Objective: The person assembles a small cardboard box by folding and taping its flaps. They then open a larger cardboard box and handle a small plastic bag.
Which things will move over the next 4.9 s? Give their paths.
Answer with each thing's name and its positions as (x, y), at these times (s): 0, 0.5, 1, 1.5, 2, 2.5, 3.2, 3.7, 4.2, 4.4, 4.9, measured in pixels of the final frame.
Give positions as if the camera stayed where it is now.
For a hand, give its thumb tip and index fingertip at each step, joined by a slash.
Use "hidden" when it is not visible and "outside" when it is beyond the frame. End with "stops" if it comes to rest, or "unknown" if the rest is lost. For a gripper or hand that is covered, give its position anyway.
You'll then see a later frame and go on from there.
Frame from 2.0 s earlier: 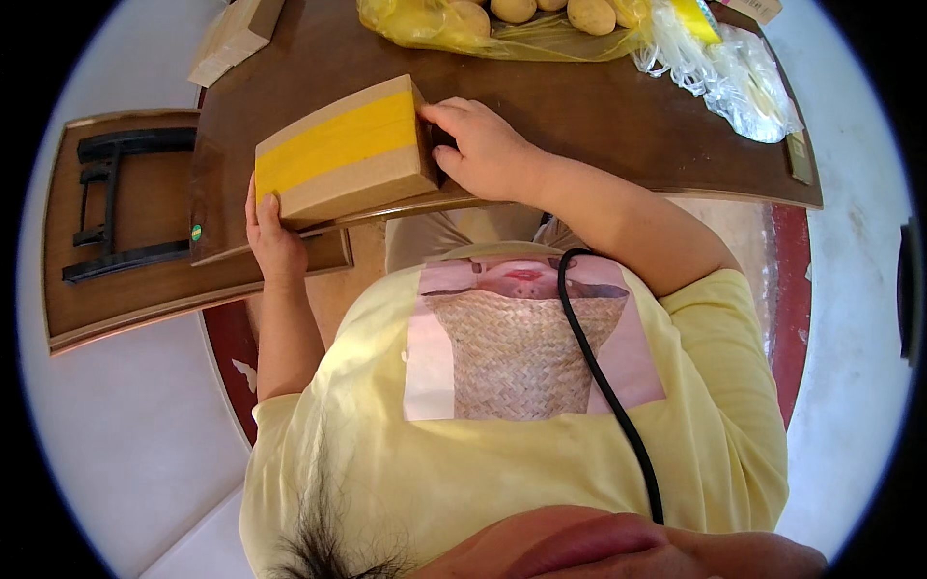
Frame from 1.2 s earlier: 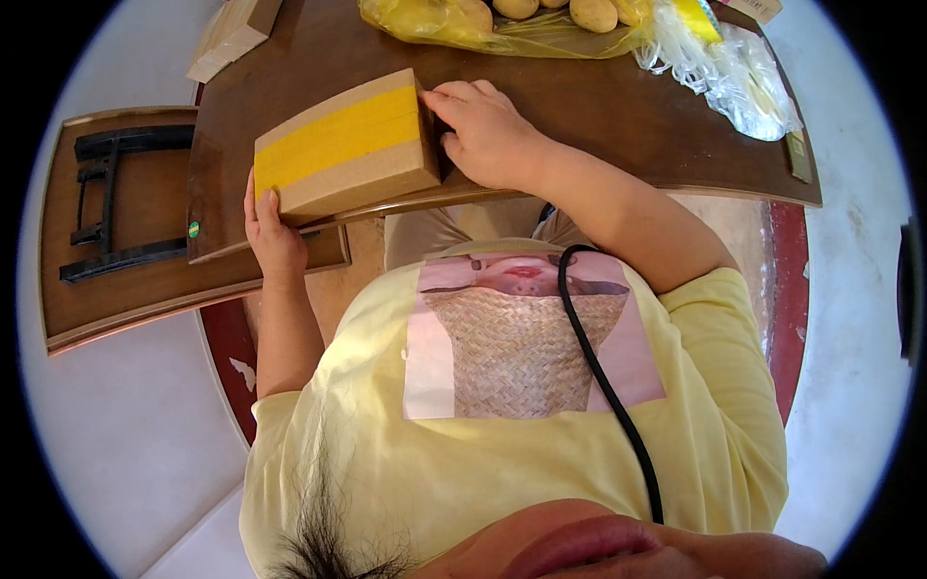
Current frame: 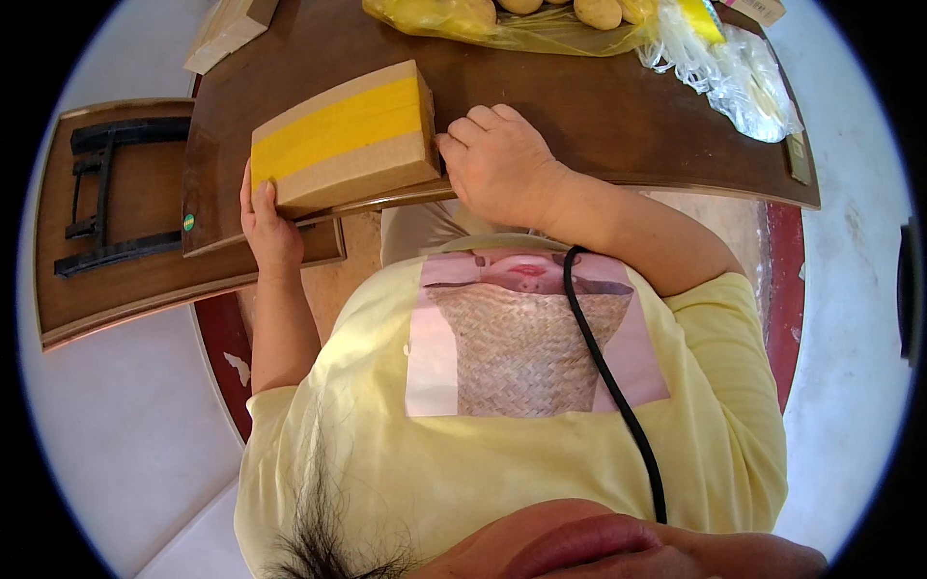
small cardboard box with yellow tape: (345, 138) (344, 138) (343, 140) (344, 138) (343, 138) (343, 143) (328, 153) (330, 148) (343, 142) stops
left hand: (265, 182)/(255, 160) (265, 183)/(256, 160) (265, 182)/(256, 159) (265, 182)/(256, 159) (265, 182)/(256, 160) (268, 180)/(261, 157) (282, 174)/(267, 153) (250, 192)/(273, 152) (261, 185)/(274, 150) (261, 181)/(273, 152) (253, 183)/(269, 153)
right hand: (459, 170)/(454, 152) (452, 165)/(446, 147) (455, 173)/(439, 141) (453, 169)/(437, 136) (443, 126)/(433, 97) (443, 128)/(434, 94) (388, 201)/(365, 97) (306, 226)/(259, 157) (303, 229)/(254, 165) (332, 224)/(282, 156) (397, 171)/(399, 83)

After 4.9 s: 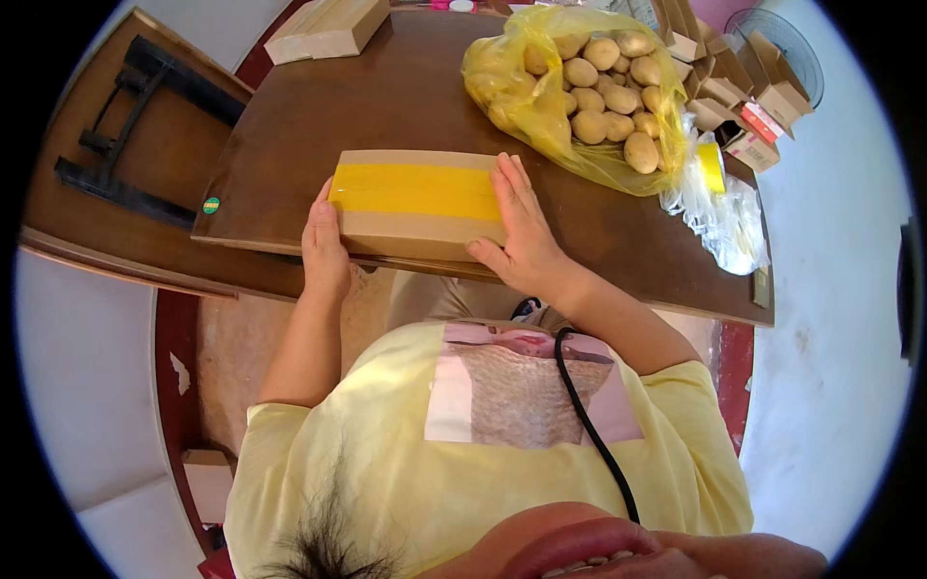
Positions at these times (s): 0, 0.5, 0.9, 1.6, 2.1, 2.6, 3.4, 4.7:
small cardboard box with yellow tape: (423, 204) (423, 205) (423, 205) (420, 203) (419, 201) (419, 199) (412, 198) (455, 198)
left hand: (322, 201)/(338, 179) (343, 205)/(335, 181) (345, 207)/(334, 182) (344, 207)/(333, 181) (339, 205)/(333, 181) (331, 205)/(325, 181) (332, 204)/(327, 180) (381, 197)/(378, 175)
right hand: (470, 246)/(496, 172) (467, 244)/(510, 169) (464, 249)/(521, 166) (465, 265)/(516, 174) (471, 268)/(514, 181) (475, 269)/(509, 187) (489, 274)/(515, 215) (514, 257)/(545, 199)

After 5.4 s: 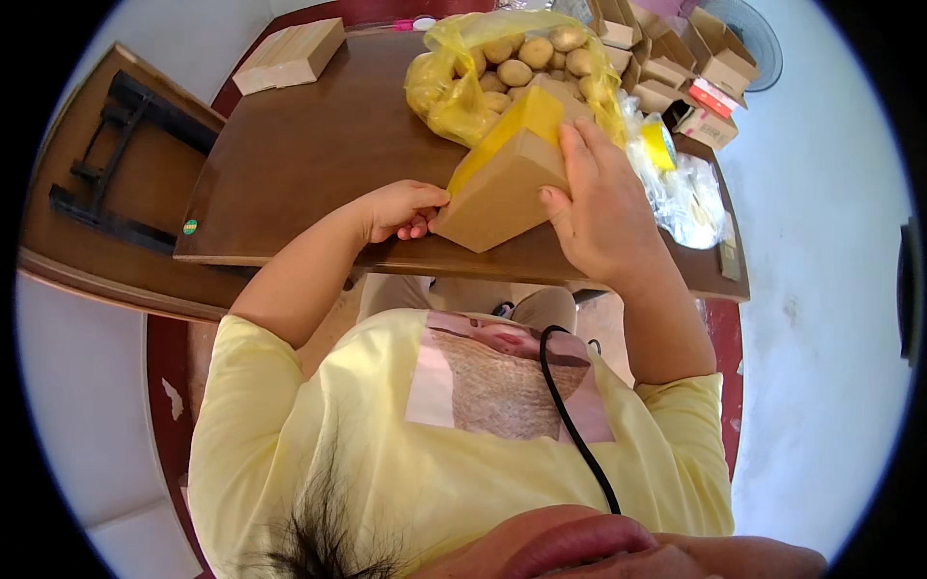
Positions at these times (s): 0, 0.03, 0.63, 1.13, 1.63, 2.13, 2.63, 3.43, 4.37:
small cardboard box with yellow tape: (510, 168) (509, 165) (473, 155) (487, 152) (483, 164) (439, 145) (388, 155) (470, 203) (470, 201)
left hand: (447, 199)/(450, 215) (446, 199)/(449, 215) (467, 145)/(479, 59) (497, 170)/(526, 78) (500, 150)/(536, 88) (417, 122)/(437, 63) (321, 137)/(322, 93) (407, 206)/(400, 162) (403, 206)/(399, 162)
right hand: (546, 191)/(571, 125) (541, 189)/(564, 122) (487, 173)/(512, 98) (469, 196)/(549, 102) (439, 198)/(524, 113) (421, 225)/(462, 151) (414, 227)/(425, 156) (515, 249)/(510, 191) (508, 237)/(510, 188)

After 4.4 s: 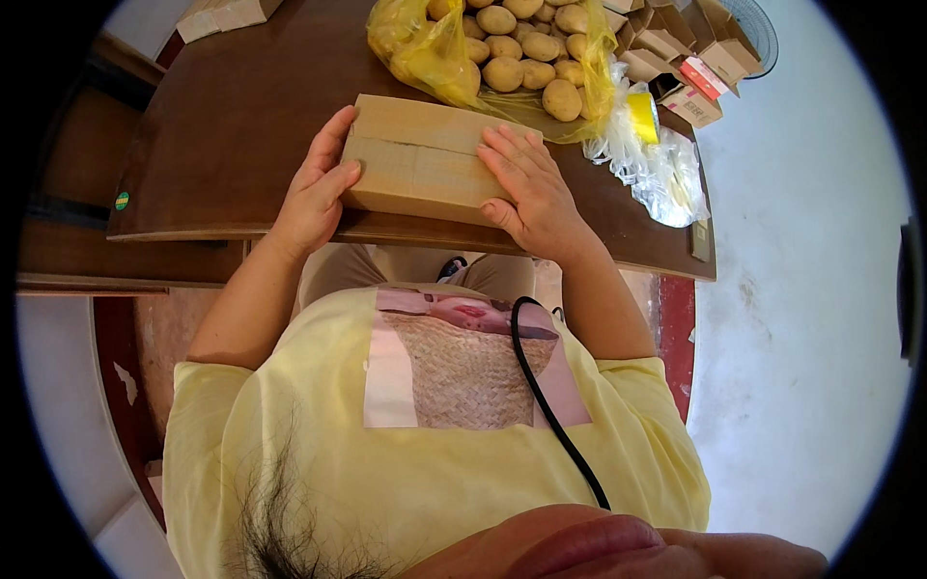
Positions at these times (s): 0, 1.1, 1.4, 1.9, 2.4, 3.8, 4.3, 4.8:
left hand: (357, 164)/(355, 111) (355, 165)/(354, 112) (355, 166)/(354, 112) (358, 165)/(353, 112) (342, 158)/(323, 107) (332, 110)/(355, 123) (329, 104)/(358, 115) (312, 128)/(341, 130)

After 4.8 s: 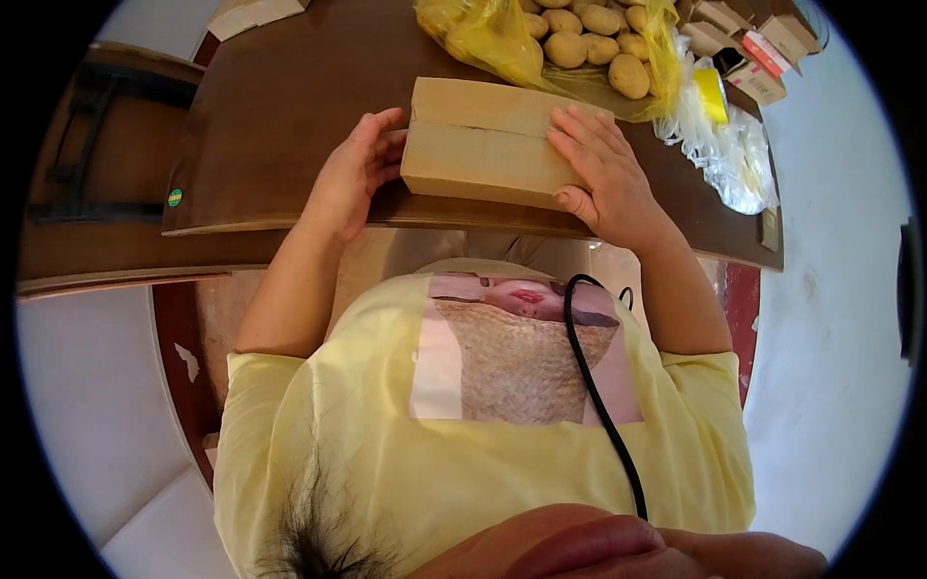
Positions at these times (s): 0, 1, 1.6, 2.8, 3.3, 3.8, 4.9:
small cardboard box with yellow tape: (503, 143) (512, 146) (517, 143) (527, 150) (520, 147) stops
left hand: (370, 115)/(401, 114) (510, 210)/(500, 122) (511, 213)/(531, 133) (560, 203)/(608, 130) stops
right hand: (552, 193)/(555, 134) (551, 194)/(555, 137) (590, 210)/(599, 163) (603, 205)/(608, 169) (592, 193)/(586, 156) (598, 200)/(591, 167) (595, 179)/(583, 158)

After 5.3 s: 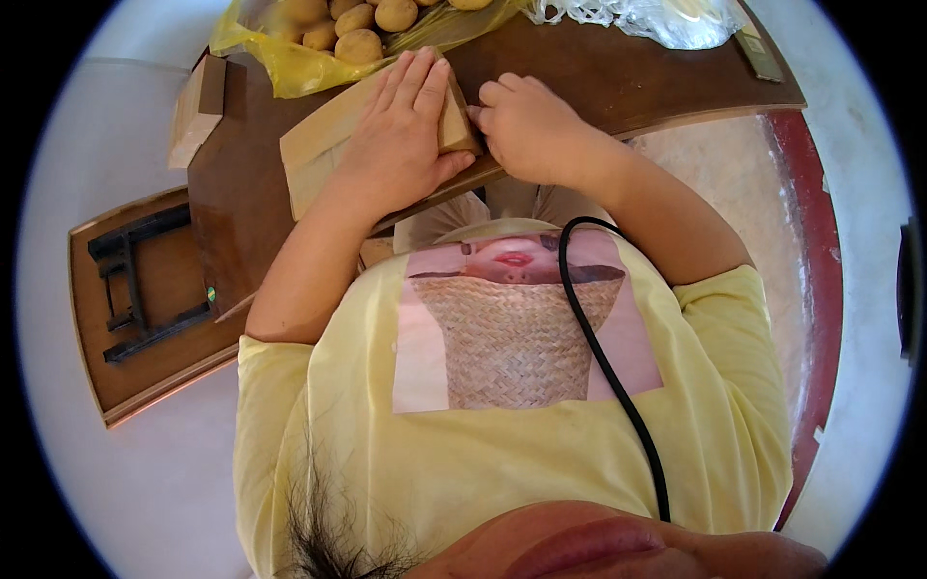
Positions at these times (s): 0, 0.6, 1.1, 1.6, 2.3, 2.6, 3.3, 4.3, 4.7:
small cardboard box with yellow tape: (377, 135) (371, 140) (363, 142) (366, 139) (368, 138) (370, 137) (357, 143) (363, 139) (365, 138)
left hand: (459, 147)/(443, 59) (478, 142)/(442, 47) (437, 180)/(407, 89) (372, 190)/(330, 122) (373, 189)/(327, 123) unknown
right hand: (495, 136)/(485, 127) (507, 114)/(503, 107) (430, 159)/(417, 77) (432, 161)/(423, 85) (433, 158)/(424, 84) (435, 158)/(423, 85) (411, 173)/(384, 97) (419, 163)/(393, 101) unknown

